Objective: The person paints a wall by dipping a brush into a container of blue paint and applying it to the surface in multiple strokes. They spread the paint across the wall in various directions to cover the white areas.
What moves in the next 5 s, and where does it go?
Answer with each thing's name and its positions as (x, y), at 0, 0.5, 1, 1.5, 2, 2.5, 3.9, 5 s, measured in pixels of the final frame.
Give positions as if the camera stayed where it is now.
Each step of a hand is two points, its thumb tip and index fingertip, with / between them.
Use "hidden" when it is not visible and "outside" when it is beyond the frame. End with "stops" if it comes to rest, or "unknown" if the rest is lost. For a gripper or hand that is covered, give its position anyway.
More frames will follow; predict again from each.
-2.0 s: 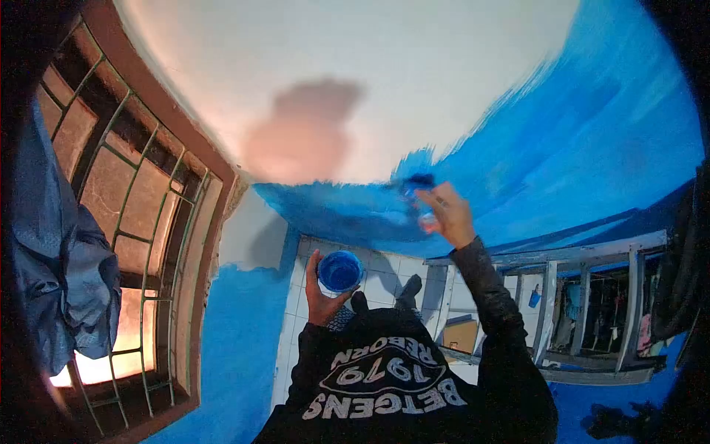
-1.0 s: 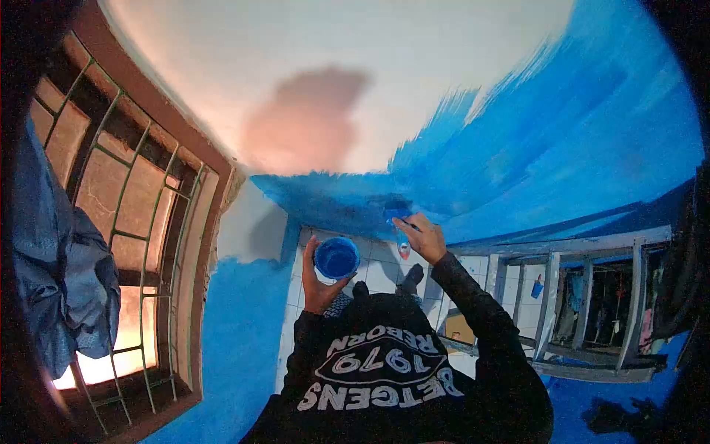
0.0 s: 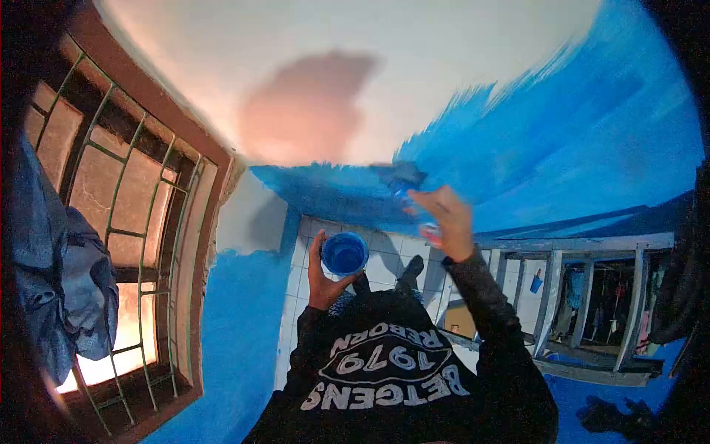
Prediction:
blue paintbrush: (413, 204) (452, 170) (492, 154) (409, 198) (440, 176) (391, 195) (393, 194) (370, 199)
cup of blue paint: (344, 254) (332, 254) (344, 255) (341, 254) (340, 256) (341, 253) (364, 255) (336, 236)
left hand: (361, 274)/(319, 232) (349, 271)/(308, 234) (359, 273)/(317, 232) (356, 272)/(317, 232) (356, 275)/(315, 235) (359, 271)/(317, 229) (379, 269)/(339, 231) (342, 252)/(329, 214)
right hand: (423, 212)/(411, 193) (447, 178)/(451, 154) (496, 170)/(493, 152) (421, 208)/(411, 188) (451, 185)/(438, 170) (399, 204)/(386, 183) (399, 201)/(393, 181) (375, 200)/(364, 192)

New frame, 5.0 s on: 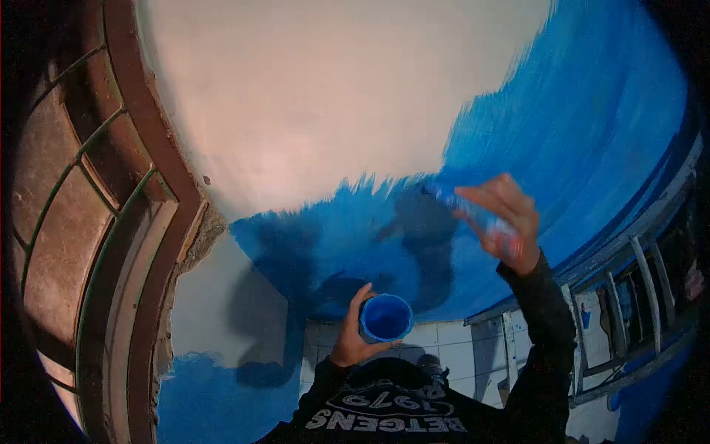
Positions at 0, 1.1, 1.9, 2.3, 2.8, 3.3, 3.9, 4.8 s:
blue paintbrush: (466, 211) (487, 186) (447, 205) (400, 272) (398, 236) (425, 201) (396, 249) (424, 223)
cup of blue paint: (385, 319) (396, 344) (404, 337) (398, 337) (401, 339) (399, 337) (388, 334) (388, 335)
left hand: (398, 343)/(367, 285) (411, 366)/(377, 320) (416, 357)/(386, 312) (412, 356)/(379, 310) (413, 360)/(383, 317) (412, 358)/(382, 313) (401, 355)/(369, 312) (402, 355)/(367, 312)
right hand: (469, 215)/(457, 195) (499, 169)/(493, 153) (460, 190)/(450, 170) (411, 257)/(390, 256) (413, 234)/(393, 227) (424, 200)/(410, 184) (410, 238)/(388, 226) (436, 227)/(425, 214)

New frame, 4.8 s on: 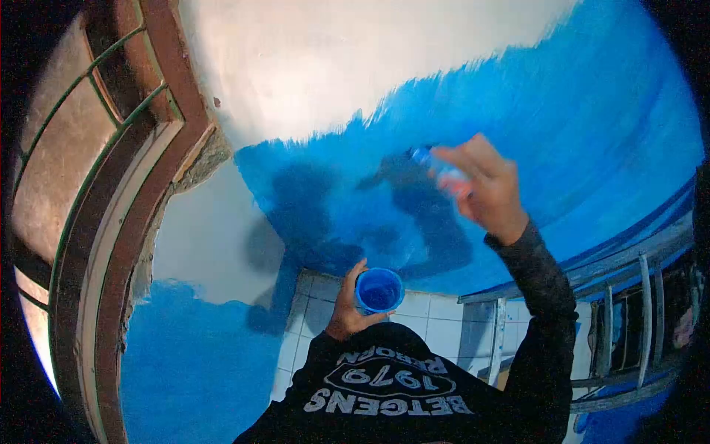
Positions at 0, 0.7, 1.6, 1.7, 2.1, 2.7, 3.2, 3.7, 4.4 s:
blue paintbrush: (436, 166) (448, 192) (505, 185) (479, 221) (477, 248) (522, 198) (560, 147) (454, 269) (529, 96)
cup of blue paint: (378, 291) (383, 283) (391, 287) (392, 288) (392, 291) (400, 293) (394, 288) (394, 289) (389, 292)
right hand: (448, 174)/(438, 155) (459, 204)/(453, 181) (509, 198)/(505, 187) (484, 231)/(481, 222) (481, 256)/(473, 235) unknown

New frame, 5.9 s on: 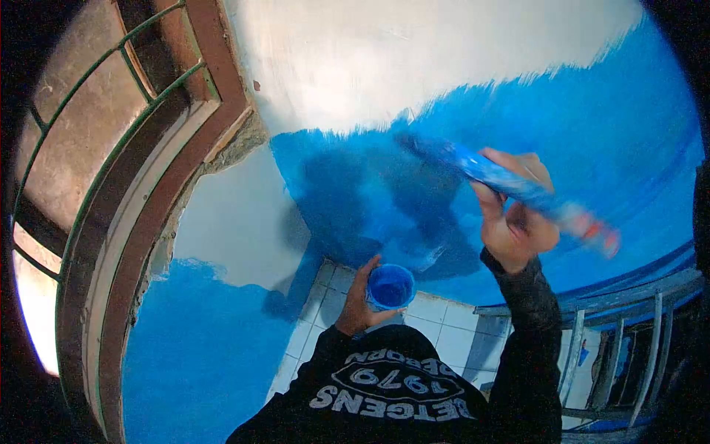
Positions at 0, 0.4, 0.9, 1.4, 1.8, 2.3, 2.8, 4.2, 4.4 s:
blue paintbrush: (505, 181) (450, 266) (457, 283) (415, 272) (414, 273) (423, 273) (439, 272) stops
cup of blue paint: (390, 286) (390, 281) (393, 279) (392, 275) (398, 272) (405, 271) (407, 268) (399, 265) (399, 266)
left hand: (399, 311)/(376, 258) (402, 306)/(375, 248) (402, 306)/(376, 239) (400, 301)/(381, 234) (404, 297)/(391, 234) (413, 299)/(399, 233) (409, 296)/(395, 231) (406, 294)/(385, 226) (404, 296)/(385, 228)
right hand: (466, 177)/(483, 151) (470, 268)/(463, 264) (455, 284)/(464, 274) (406, 278)/(413, 263) (400, 279)/(408, 263) (414, 278)/(421, 263) (434, 273)/(437, 267) (459, 276)/(455, 269) (455, 276)/(449, 275)

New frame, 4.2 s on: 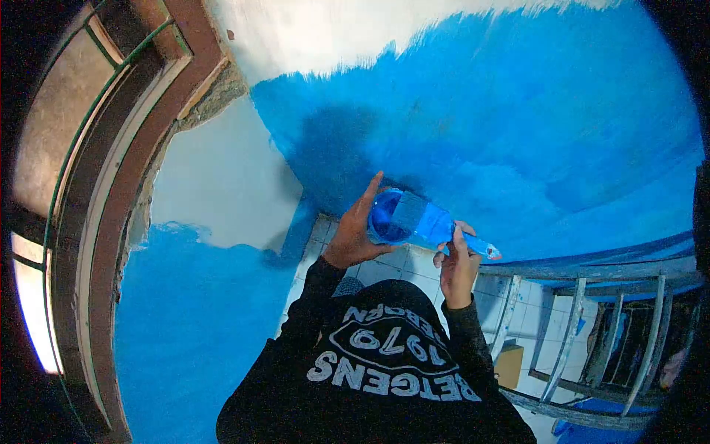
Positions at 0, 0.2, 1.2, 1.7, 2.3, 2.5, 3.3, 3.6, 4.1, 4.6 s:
blue paintbrush: (442, 228) (438, 227) (439, 218) (415, 236) (528, 163) (542, 97) (413, 71) (397, 160) (465, 8) (414, 154)
cup of blue paint: (392, 216) (392, 217) (390, 206) (388, 214) (381, 220) (394, 231) (395, 242) (391, 234) (388, 239) (385, 236)
left hand: (400, 249)/(374, 174) (398, 251)/(375, 176) (400, 238)/(366, 163) (397, 245)/(360, 167) (398, 245)/(347, 179) (408, 254)/(365, 187) (410, 268)/(372, 198) (411, 260)/(364, 192) (407, 263)/(362, 199) (406, 259)/(358, 196)
right hand: (458, 230)/(453, 223) (453, 230)/(447, 228) (449, 214)/(448, 212) (427, 244)/(403, 219) (555, 166)/(545, 181) (518, 76)/(528, 58) (431, 64)/(393, 24) (411, 162)/(389, 144) (458, 21)/outside (429, 166)/(413, 151)

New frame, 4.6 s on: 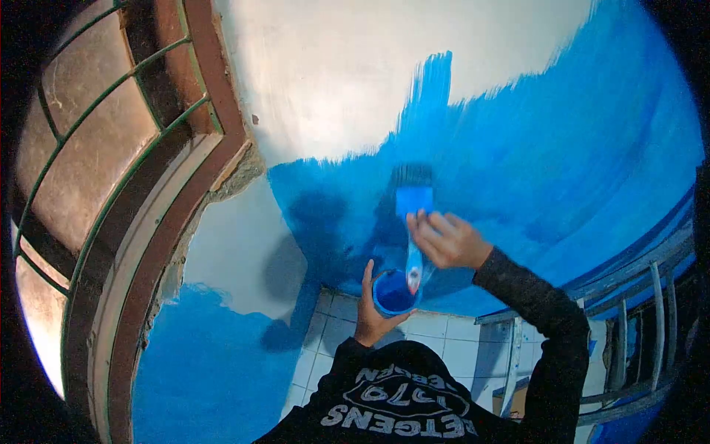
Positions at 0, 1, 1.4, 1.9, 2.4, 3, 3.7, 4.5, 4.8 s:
blue paintbrush: (414, 222) (456, 163) (432, 258) (534, 124) (449, 245) (498, 174) (598, 108) (534, 180) (567, 108)
cup of blue paint: (395, 293) (401, 300) (393, 298) (400, 302) (402, 298) (404, 301) stops
left hand: (414, 311)/(369, 261) (415, 317)/(379, 270) (407, 315)/(371, 273) (414, 321)/(380, 274) (415, 317)/(383, 271) (418, 318)/(387, 271) (422, 323)/(395, 276) stops
right hand: (426, 230)/(413, 219) (465, 167)/(453, 151) (438, 255)/(430, 238) (525, 120)/(524, 84) (456, 251)/(448, 232) (509, 176)/(499, 156) (583, 98)/(589, 72) (520, 193)/(523, 153) (559, 106)/(566, 77)

